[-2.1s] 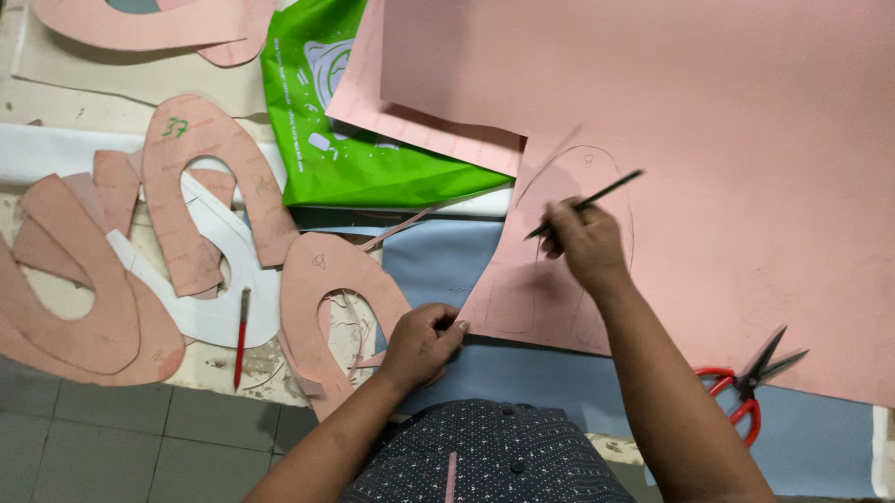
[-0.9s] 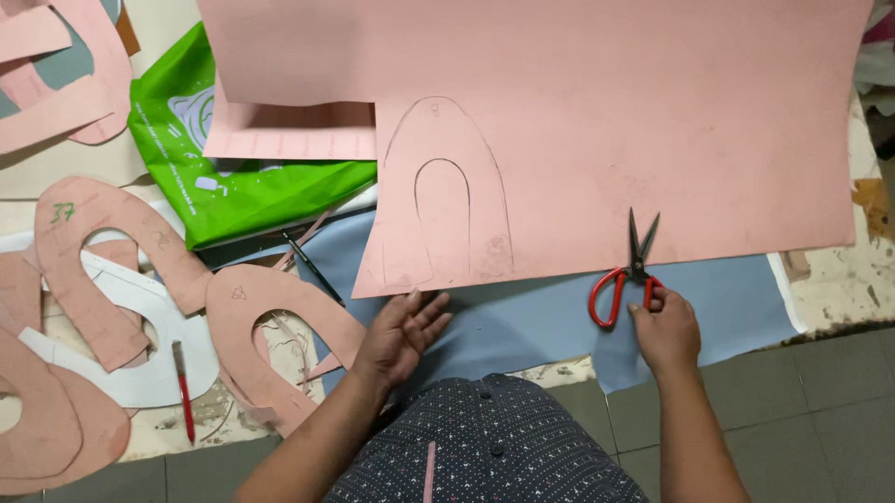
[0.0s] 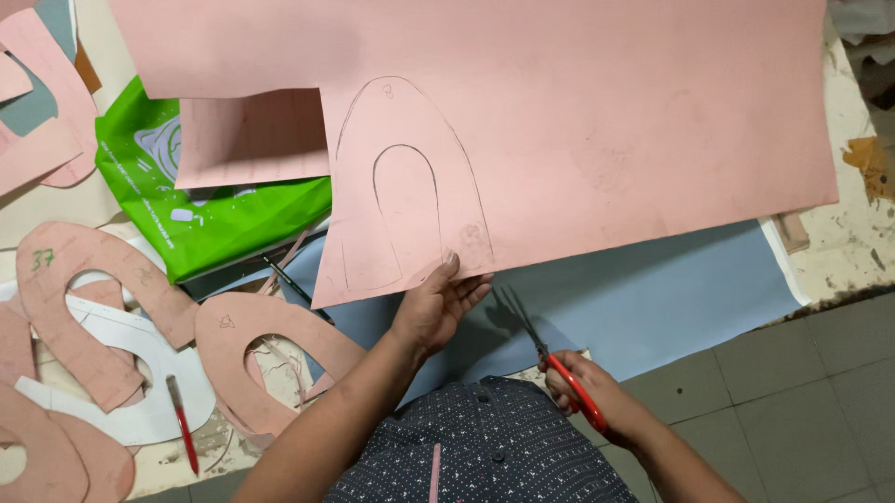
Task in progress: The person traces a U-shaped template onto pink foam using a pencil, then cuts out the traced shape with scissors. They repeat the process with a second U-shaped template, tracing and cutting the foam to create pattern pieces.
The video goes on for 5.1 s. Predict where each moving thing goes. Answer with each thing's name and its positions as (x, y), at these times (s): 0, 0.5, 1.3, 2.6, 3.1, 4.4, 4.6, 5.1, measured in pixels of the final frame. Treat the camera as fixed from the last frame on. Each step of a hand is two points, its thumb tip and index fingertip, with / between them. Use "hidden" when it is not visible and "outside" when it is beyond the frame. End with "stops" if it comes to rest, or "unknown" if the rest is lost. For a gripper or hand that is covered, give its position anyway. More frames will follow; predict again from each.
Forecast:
red-handled scissors: (547, 358) (513, 299) (508, 306) (505, 301) (477, 264) (462, 209) (460, 202) (451, 179)
large pink foam sheet: (510, 105) (516, 112) (513, 119) (516, 130) (519, 116) (502, 87) (504, 80) (498, 72)
pink foam piece with traced U outline: (407, 193) (414, 192) (409, 195) (401, 219) (374, 221) (349, 227) (348, 228) (342, 227)
left hand: (452, 252)/(476, 256) (456, 256)/(485, 263) (445, 260)/(474, 266) (441, 284)/(458, 291) (431, 295)/(446, 297) (417, 314)/(431, 309) stops
right hand: (542, 376)/(541, 369) (510, 311)/(499, 327) (493, 324)/(502, 343) (504, 314)/(497, 340) (481, 263)/(469, 292) (470, 223)/(471, 250) (467, 217)/(473, 243) (456, 196)/(473, 221)

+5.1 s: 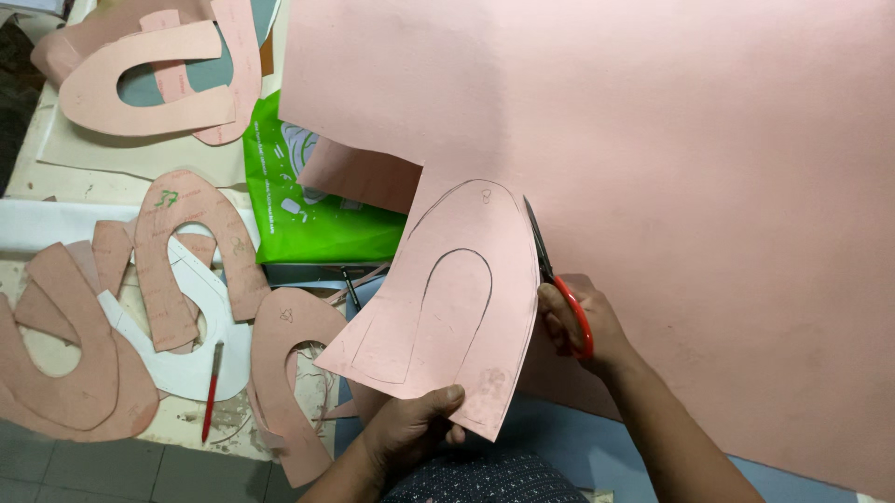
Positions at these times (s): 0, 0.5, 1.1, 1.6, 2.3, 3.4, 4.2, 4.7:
red-handled scissors: (551, 277) (562, 252) (565, 225) (567, 195) (512, 185) (475, 236) (404, 374) (403, 376)
large pink foam sheet: (629, 189) (633, 183) (632, 171) (632, 158) (619, 126) (627, 132) (663, 163) (663, 163)
pink foam piece with traced U outline: (452, 306) (452, 307) (448, 305) (438, 306) (425, 317) (374, 371) (241, 330) (243, 370)
left hand: (458, 383)/(474, 380) (454, 389)/(473, 390) (454, 398)/(477, 390) (451, 403)/(475, 387) (439, 414)/(459, 379) (365, 452)/(394, 427) (297, 372)/(308, 365) (375, 355)/(387, 343)
right hand: (542, 283)/(548, 311) (558, 263)/(558, 281) (569, 234)/(572, 260) (580, 225)/(605, 232) (553, 213)/(564, 208) (512, 263)/(531, 255) (439, 391)/(441, 370) (658, 421)/(653, 414)

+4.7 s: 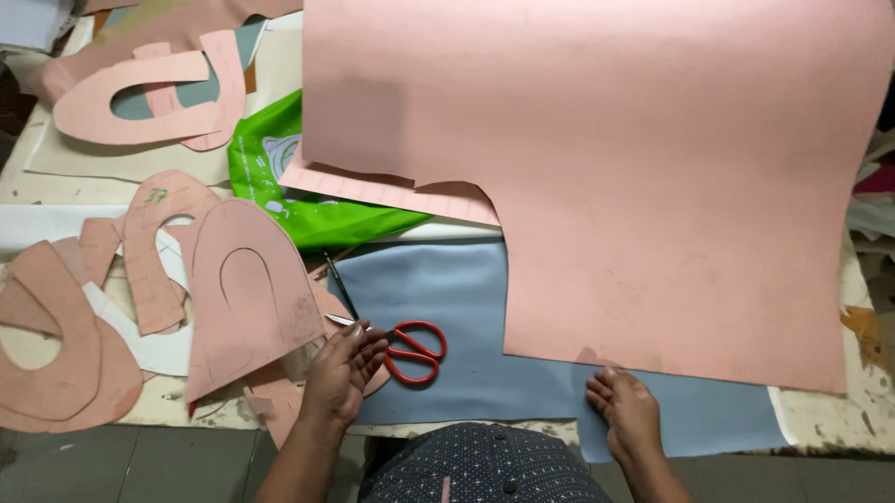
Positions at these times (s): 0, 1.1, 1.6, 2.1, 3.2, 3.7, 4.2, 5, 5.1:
large pink foam sheet: (594, 161) (561, 150) (545, 132) (540, 149) (545, 136) stops
pink foam piece with traced U outline: (252, 296) (311, 250) (311, 250) (311, 250) (231, 286) (261, 279) (147, 177) stops
plain pink U-shaped template: (59, 388) (59, 388) (59, 388) (59, 388) (59, 388) (59, 388) (63, 375) (98, 322) (90, 318)
left hand: (357, 329)/(366, 322) (322, 30)/(303, 44) outside outside (259, 348)/(191, 325) (236, 350)/(211, 326) (119, 375)/(34, 381) (35, 345)/(58, 343) (29, 344)/(50, 339)
right hand: (609, 365)/(607, 366) (708, 375)/(699, 380) (696, 359)/(704, 366) (684, 360)/(685, 363) (515, 357)/(518, 358) (319, 317)/(332, 315) (282, 236)/(290, 225) (202, 316)/(213, 299) (173, 318)/(190, 302)

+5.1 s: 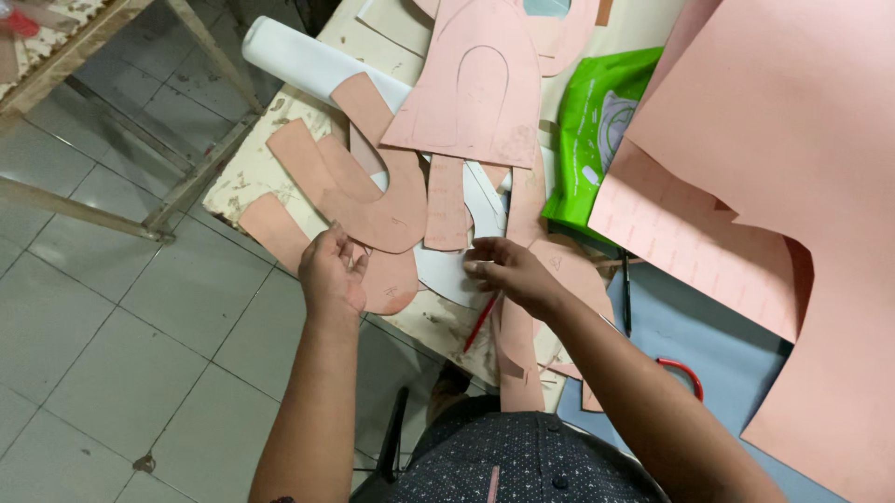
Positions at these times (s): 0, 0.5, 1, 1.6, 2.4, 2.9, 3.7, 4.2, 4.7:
dark pencil: (626, 293) (626, 293) (626, 293) (629, 291) (813, 474) outside outside outside outside
pink U-shaped template with reddish tip: (387, 284) (390, 274) (398, 277) (499, 282) (692, 474) (832, 419) (858, 457) (795, 439) (789, 435)
plain pink U-shaped template: (392, 221) (423, 188) (422, 196) stops
left hand: (331, 220)/(339, 217) (383, 272)/(379, 265) (336, 283)/(333, 271) (420, 295)/(402, 261) (652, 418)/(651, 419) (772, 455)/(797, 446) (800, 376)/(803, 375) (749, 391)/(765, 349) (752, 393)/(771, 354)
right hand: (465, 258)/(464, 239) (438, 207)/(446, 196) (454, 275)/(447, 248) (621, 314)/(641, 298) (787, 466)/(761, 444) outside outside (892, 402)/outside (842, 429)/(870, 404)

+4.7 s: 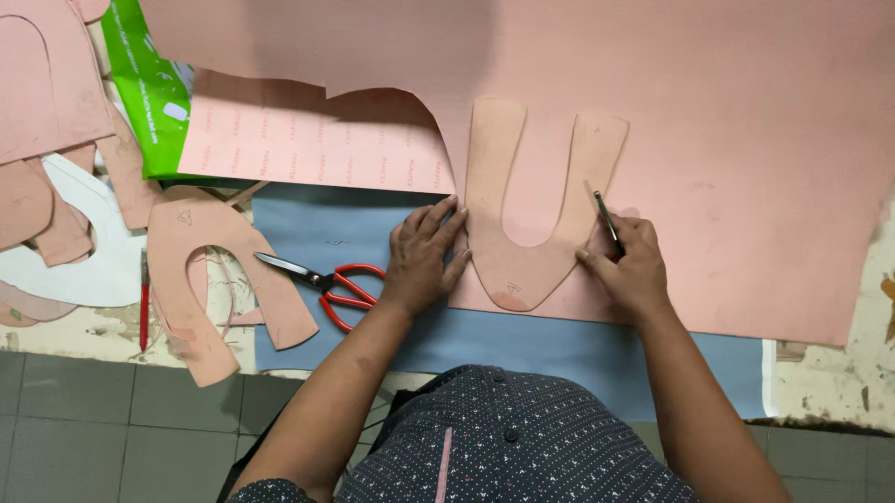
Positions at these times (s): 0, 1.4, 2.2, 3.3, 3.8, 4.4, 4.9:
dark pencil: (607, 221) (596, 220) (598, 220) (587, 229) (582, 176) (566, 100) (500, 82)
left hand: (472, 252)/(468, 205) (472, 252)/(463, 211) (480, 258)/(466, 213) (474, 239)/(484, 172) (486, 203)/(495, 144) (490, 202)/(497, 143) (496, 197)/(497, 141)
right hand: (578, 246)/(601, 209) (573, 250)/(591, 200) (575, 250)/(592, 197) (574, 253)/(591, 204) (572, 197)/(586, 160) (546, 113)/(546, 111) (483, 83)/(485, 88)

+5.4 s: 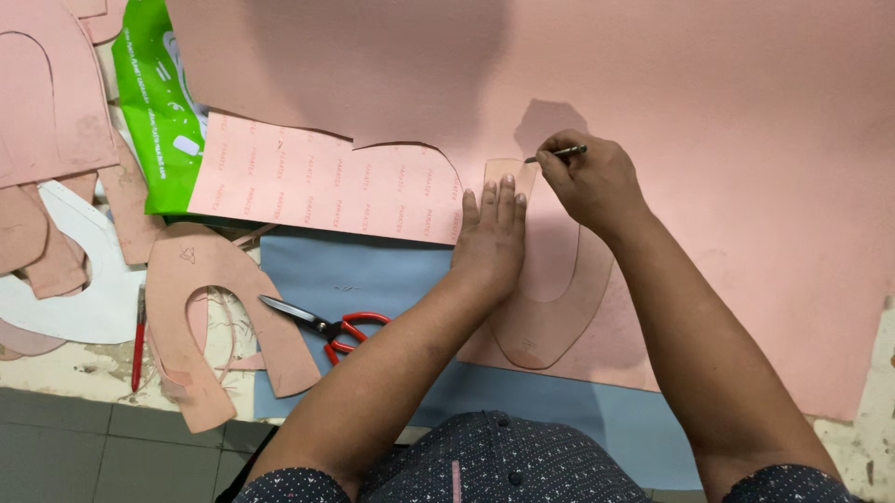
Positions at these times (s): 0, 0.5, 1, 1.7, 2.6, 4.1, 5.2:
dark pencil: (555, 154) (573, 172) (554, 278) (613, 268) (612, 265) (620, 167) (636, 321)
left hand: (508, 240)/(520, 186) (488, 311)/(519, 193) (490, 307)/(518, 193) (486, 304)/(517, 191) (504, 265)/(519, 223) (521, 300)/(582, 251) (528, 292)/(578, 280)
right hand: (537, 154)/(540, 150) (554, 170)/(558, 166) (539, 280)/(538, 271) (598, 268)/(602, 266) (592, 266)/(598, 267) (598, 163)/(607, 162) (621, 317)/(625, 310)

